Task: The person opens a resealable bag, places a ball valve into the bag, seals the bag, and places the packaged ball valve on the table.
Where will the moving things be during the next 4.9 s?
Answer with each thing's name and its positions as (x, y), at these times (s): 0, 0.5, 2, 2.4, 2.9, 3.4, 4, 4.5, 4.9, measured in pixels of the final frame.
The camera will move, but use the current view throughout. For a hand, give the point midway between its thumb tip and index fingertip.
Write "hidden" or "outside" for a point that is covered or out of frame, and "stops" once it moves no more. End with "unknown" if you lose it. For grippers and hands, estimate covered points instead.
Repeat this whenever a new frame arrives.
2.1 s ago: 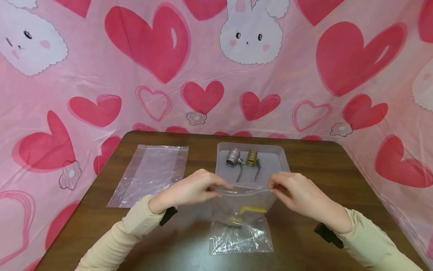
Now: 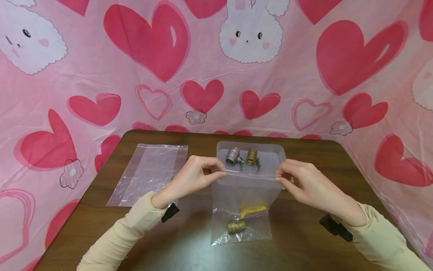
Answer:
left hand: (226, 177) (231, 177) (235, 179) (235, 179) (236, 180) (238, 181) (238, 179) (241, 181) (241, 180)
right hand: (279, 183) (277, 184) (274, 185) (276, 187) (272, 190) (271, 189) (265, 188) (260, 188) (261, 187)

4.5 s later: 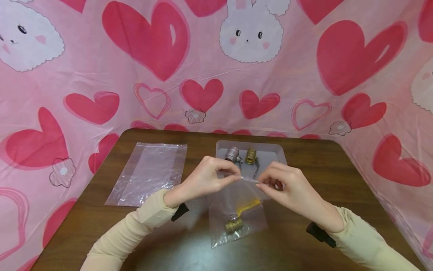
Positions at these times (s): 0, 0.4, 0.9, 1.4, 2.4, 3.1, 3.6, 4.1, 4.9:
left hand: (240, 181) (241, 180) (244, 183) (245, 184) (246, 190) (234, 188) (221, 183) (223, 181) (227, 183)
right hand: (260, 188) (261, 187) (256, 188) (252, 188) (254, 193) (265, 198) (271, 194) (278, 193) (282, 197)

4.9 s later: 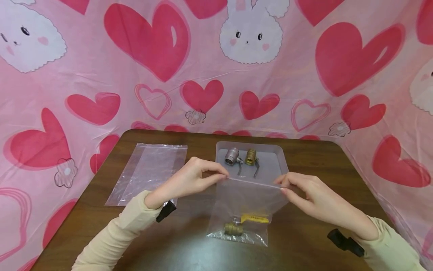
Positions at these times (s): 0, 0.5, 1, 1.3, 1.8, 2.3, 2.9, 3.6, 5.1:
clear resealable plastic bag: (244, 210) (244, 210) (244, 208) (241, 201) (240, 197) (247, 206) (263, 210) (283, 207) (315, 193)
brass ball valve with yellow handle: (237, 227) (237, 226) (236, 229) (237, 227) (238, 228) (250, 242) (267, 245) (284, 241) (314, 222)
left hand: (228, 182) (238, 183) (238, 182) (232, 171) (227, 162) (231, 168) (230, 174) (212, 186) (177, 184)
right hand: (282, 196) (281, 191) (262, 212) (256, 216) (257, 215) (268, 219) (285, 221) (304, 219) (338, 204)

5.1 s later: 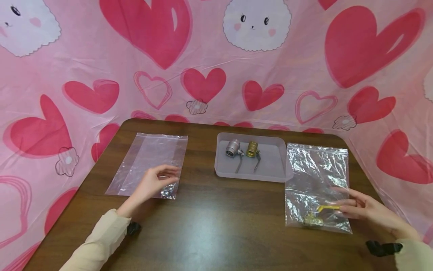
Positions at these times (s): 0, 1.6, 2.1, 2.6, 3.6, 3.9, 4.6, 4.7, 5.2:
brass ball valve with yellow handle: (316, 218) hidden hidden (327, 209) stops
left hand: (177, 176) (146, 162) (146, 162) (145, 160) (143, 146) (143, 142) stops

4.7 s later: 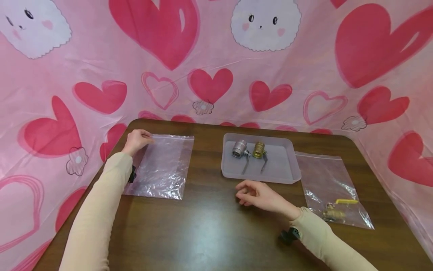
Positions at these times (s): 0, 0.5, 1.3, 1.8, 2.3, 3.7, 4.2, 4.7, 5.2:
clear resealable plastic bag: (162, 166) (163, 166) (164, 165) (166, 163) (171, 161) (225, 183) (238, 205) (242, 211) (242, 213)
left hand: (151, 139) (151, 140) (150, 137) (151, 136) (158, 132) (202, 145) (219, 162) (222, 176) (223, 181)
right hand: (238, 195) (208, 193) (187, 184) (185, 182) (186, 184) (252, 214) (265, 216) (271, 202) (272, 178)

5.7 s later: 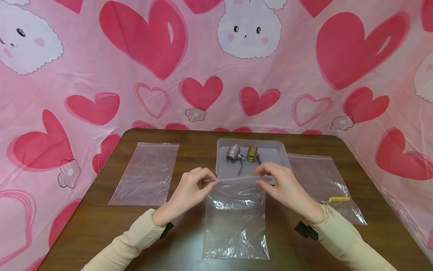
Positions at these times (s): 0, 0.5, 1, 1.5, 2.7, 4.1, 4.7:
clear resealable plastic bag: (237, 217) (235, 221) (232, 225) (232, 227) (231, 229) (229, 232) (231, 234)
left hand: (217, 184) (225, 185) (226, 186) (228, 187) (230, 188) (236, 191) (236, 195)
right hand: (257, 179) (254, 184) (249, 189) (250, 192) (252, 190) (245, 192) (241, 196)

